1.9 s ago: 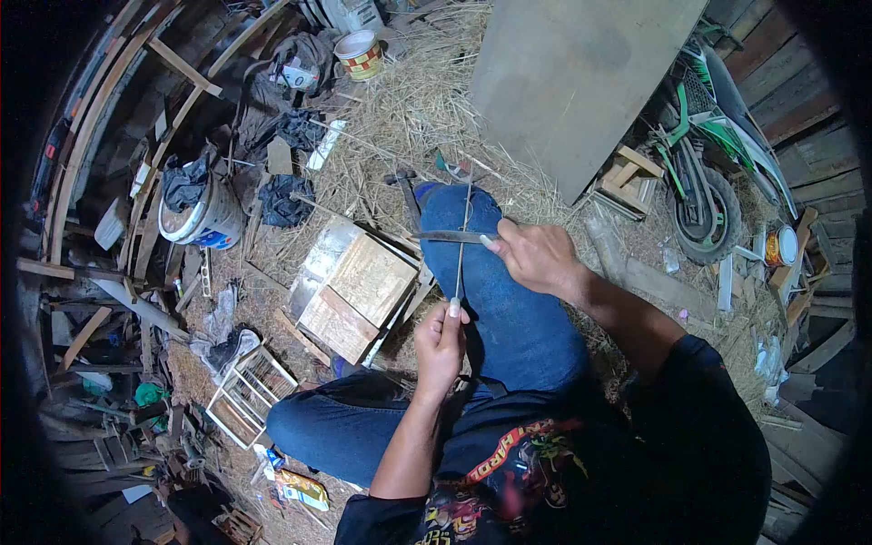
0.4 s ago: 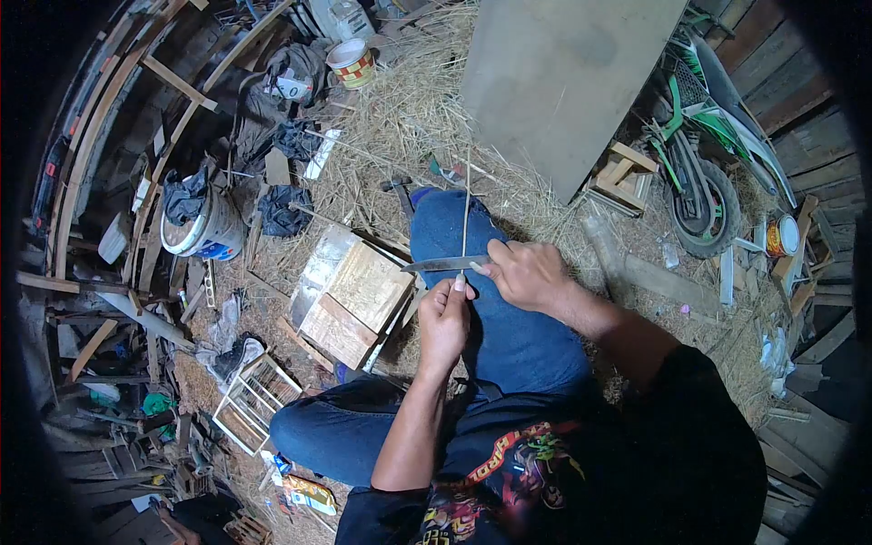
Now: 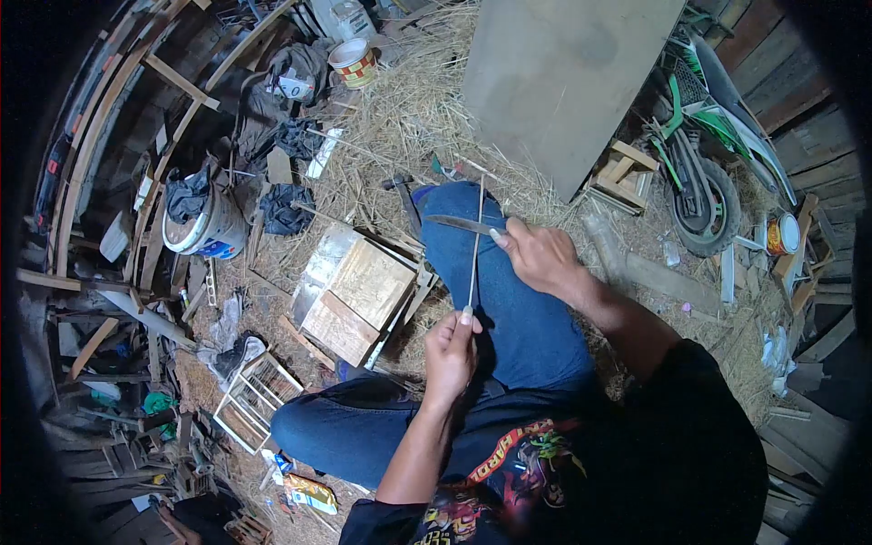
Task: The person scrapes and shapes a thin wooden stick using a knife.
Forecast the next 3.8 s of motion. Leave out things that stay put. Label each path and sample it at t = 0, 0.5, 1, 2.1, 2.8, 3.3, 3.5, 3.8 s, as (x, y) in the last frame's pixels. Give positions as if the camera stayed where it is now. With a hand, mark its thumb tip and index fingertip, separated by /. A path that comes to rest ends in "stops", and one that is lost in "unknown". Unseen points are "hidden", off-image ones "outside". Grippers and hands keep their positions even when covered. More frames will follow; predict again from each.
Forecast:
knife with black handle: (480, 228) (467, 271) (467, 266) (469, 272) (473, 246) (507, 188) (461, 172) (388, 144)
thin wooden stick: (473, 275) (469, 249) (472, 251) (473, 249) (468, 261) (461, 257) (454, 257) (398, 252)
left hand: (465, 313)/(476, 332) (463, 277)/(478, 293) (463, 273)/(477, 285) (470, 277)/(475, 286) (462, 280)/(476, 296) (448, 295)/(466, 308) (440, 298)/(461, 313) (396, 298)/(419, 308)
right hand: (500, 235)/(518, 237) (491, 271)/(513, 264) (493, 269)/(510, 262) (506, 285)/(486, 269) (500, 258)/(485, 244) (492, 214)/(486, 223) (448, 213)/(451, 229) (377, 182)/(397, 208)

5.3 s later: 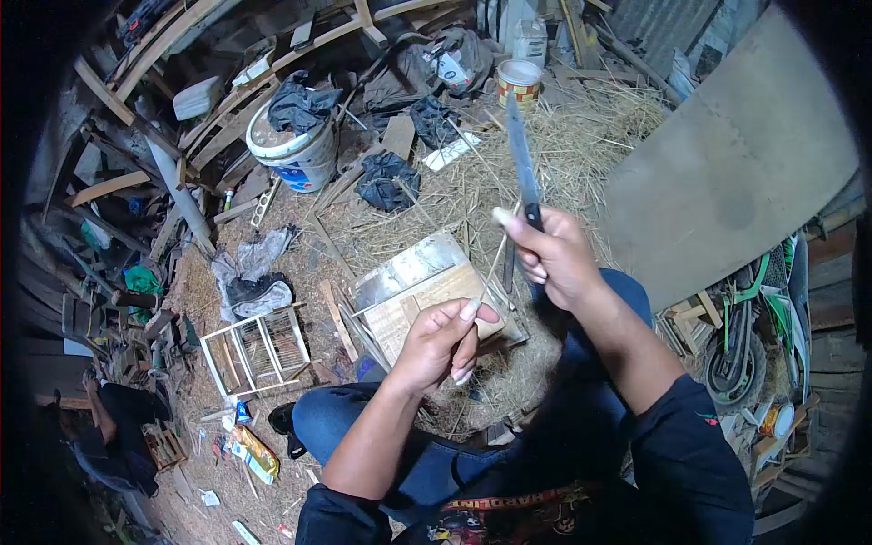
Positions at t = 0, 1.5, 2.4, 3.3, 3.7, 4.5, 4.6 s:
knife with black handle: (527, 184) (453, 204) (458, 331) (462, 335) (483, 328) (623, 333) (619, 353)
thin wooden stick: (488, 275) (452, 307) (465, 300) (470, 307) (487, 311) (585, 378) (590, 388)
left hand: (470, 305)/(493, 319) (439, 336)/(466, 329) (448, 333)/(474, 342) (457, 339)/(471, 349) (469, 347)/(478, 357) (589, 366)/(592, 389) (602, 373)/(601, 395)
right hand: (506, 216)/(514, 235) (460, 263)/(473, 285) (489, 348)/(514, 332) (492, 348)/(520, 331) (516, 331)/(544, 319) (642, 355)/(646, 359) (635, 367)/(642, 371)

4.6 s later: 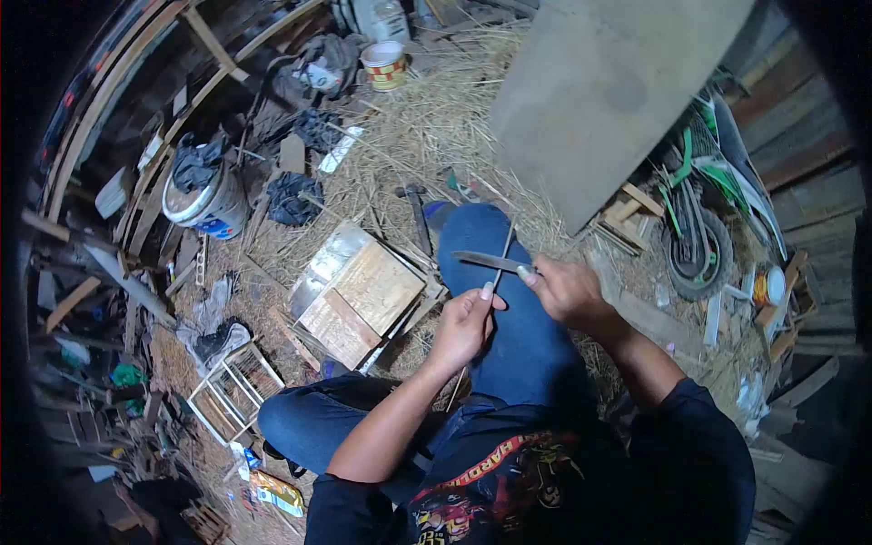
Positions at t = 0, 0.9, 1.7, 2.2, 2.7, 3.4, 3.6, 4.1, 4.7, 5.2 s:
knife with black handle: (505, 264) (505, 276) (522, 255) (504, 277) (509, 278) (531, 261) (569, 249) (514, 282) (511, 282) (523, 277)
thin wooden stick: (484, 308) (504, 310) (496, 337) (504, 309) (503, 316) (481, 362) (506, 340) (505, 304) (509, 306) (513, 319)
left hand: (489, 289)/(501, 311) (502, 281)/(510, 306) (496, 311)/(500, 338) (508, 284)/(514, 299) (505, 290)/(511, 306) (484, 351)/(483, 365) (503, 320)/(510, 340) (501, 282)/(516, 303) (519, 289)/(515, 307) (519, 309)/(510, 321)
right hand: (528, 272)/(543, 274) (529, 290)/(545, 287) (539, 270)/(552, 277) (531, 286)/(546, 285) (532, 291)/(547, 288) (546, 276)/(558, 282) (575, 257)/(570, 268) (536, 294)/(550, 293) (535, 294)/(550, 292) (542, 291)/(555, 295)

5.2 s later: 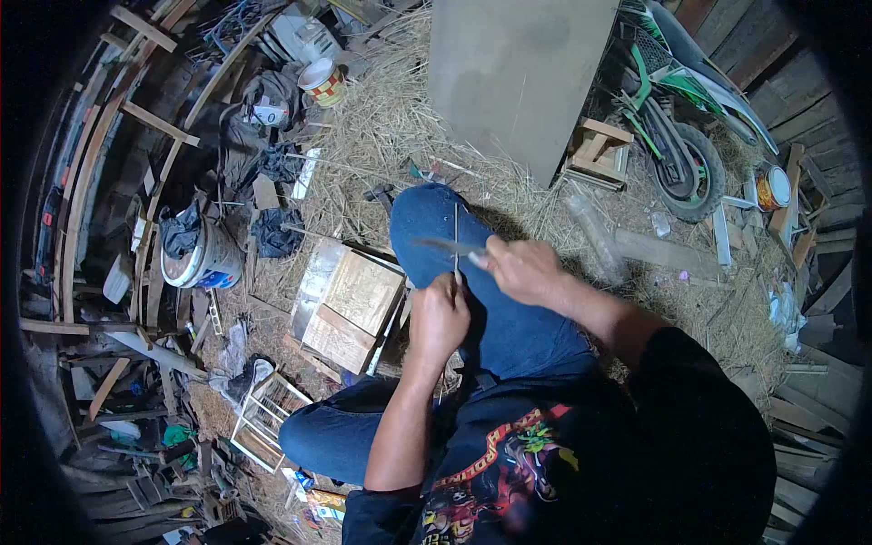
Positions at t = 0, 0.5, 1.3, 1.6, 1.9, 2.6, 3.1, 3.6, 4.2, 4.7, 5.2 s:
knife with black handle: (461, 248) (468, 250) (441, 256) (442, 250) (443, 266) (447, 271) (459, 265) (466, 252) (465, 274) (466, 259) (477, 244)
thin wooden stick: (456, 293) (453, 282) (446, 298) (449, 300) (448, 289) (448, 283) (451, 285) (451, 306) (457, 293) (453, 293) (451, 329)
left hand: (459, 282)/(455, 295) (449, 265)/(469, 283) (445, 272)/(456, 285) (448, 278)/(462, 297) (446, 269)/(461, 285) (444, 276)/(462, 292) (449, 282)/(464, 299) (445, 303)/(458, 322) (452, 282)/(467, 299) (452, 286)/(460, 294) (444, 327)/(453, 343)
right hand: (481, 257)/(502, 256) (490, 255)/(501, 252) (468, 262)/(485, 258) (468, 258)/(487, 258) (470, 271)/(488, 264) (476, 277)/(492, 267) (483, 275)/(498, 266) (484, 263)/(501, 259) (488, 281)/(505, 273) (488, 270)/(503, 264) (496, 258)/(513, 258)

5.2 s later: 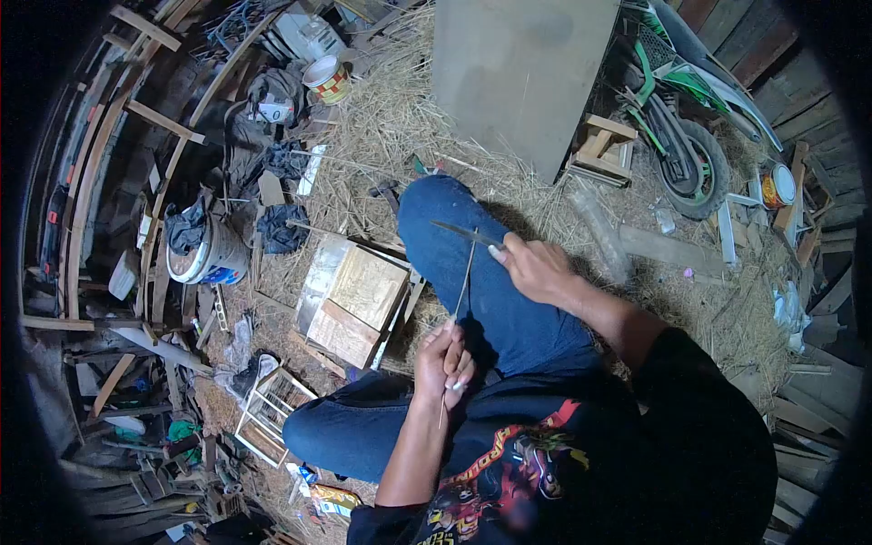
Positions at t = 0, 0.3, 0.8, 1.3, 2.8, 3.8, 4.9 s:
knife with black handle: (480, 238) (485, 243) (471, 263) (479, 248) (479, 259) (444, 233) (445, 249)
thin wooden stick: (454, 322) (462, 294) (463, 282) (455, 324) (457, 323) (439, 260) (449, 263)
left hand: (446, 320)/(456, 336) (460, 288)/(473, 309) (461, 272)/(471, 293) (448, 326)/(456, 339) (451, 319)/(461, 341) (437, 250)/(450, 273) (441, 253)/(458, 268)
right hand: (499, 252)/(515, 252) (507, 247)/(519, 251) (493, 272)/(511, 263) (500, 260)/(515, 258) (499, 269)/(514, 264) (467, 237)/(489, 231) (471, 253)/(492, 245)

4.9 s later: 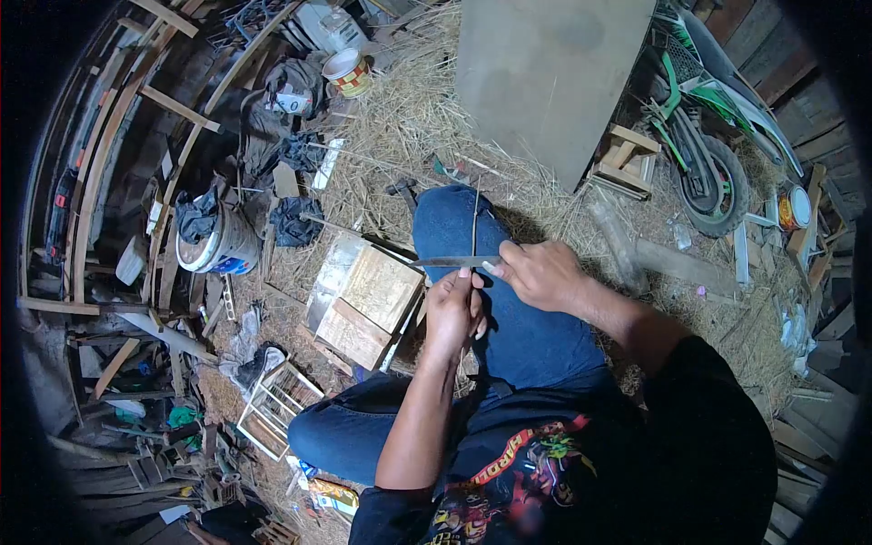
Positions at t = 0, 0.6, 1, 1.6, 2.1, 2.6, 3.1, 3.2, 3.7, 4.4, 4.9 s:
knife with black handle: (467, 262) (467, 267) (484, 248) (497, 221) (484, 263) (483, 263) (474, 262) (483, 228) (475, 262) (471, 267) (468, 278)
left hand: (463, 266)/(480, 283) (470, 270)/(479, 280) (474, 282)/(485, 302) (475, 274)/(484, 293) (467, 269)/(481, 292) (467, 271)/(482, 294) (462, 273)/(478, 296) (462, 276)/(478, 299) (471, 280)/(489, 294) (469, 280)/(480, 292) (467, 284)/(481, 294)
right hand: (495, 268)/(515, 260) (496, 274)/(515, 265) (506, 259)/(524, 254) (516, 235)/(535, 238) (507, 259)/(527, 255) (503, 260)/(526, 259) (498, 263)/(518, 255) (505, 234)/(525, 230) (511, 274)/(496, 256) (513, 276)/(486, 265) (504, 285)/(482, 273)

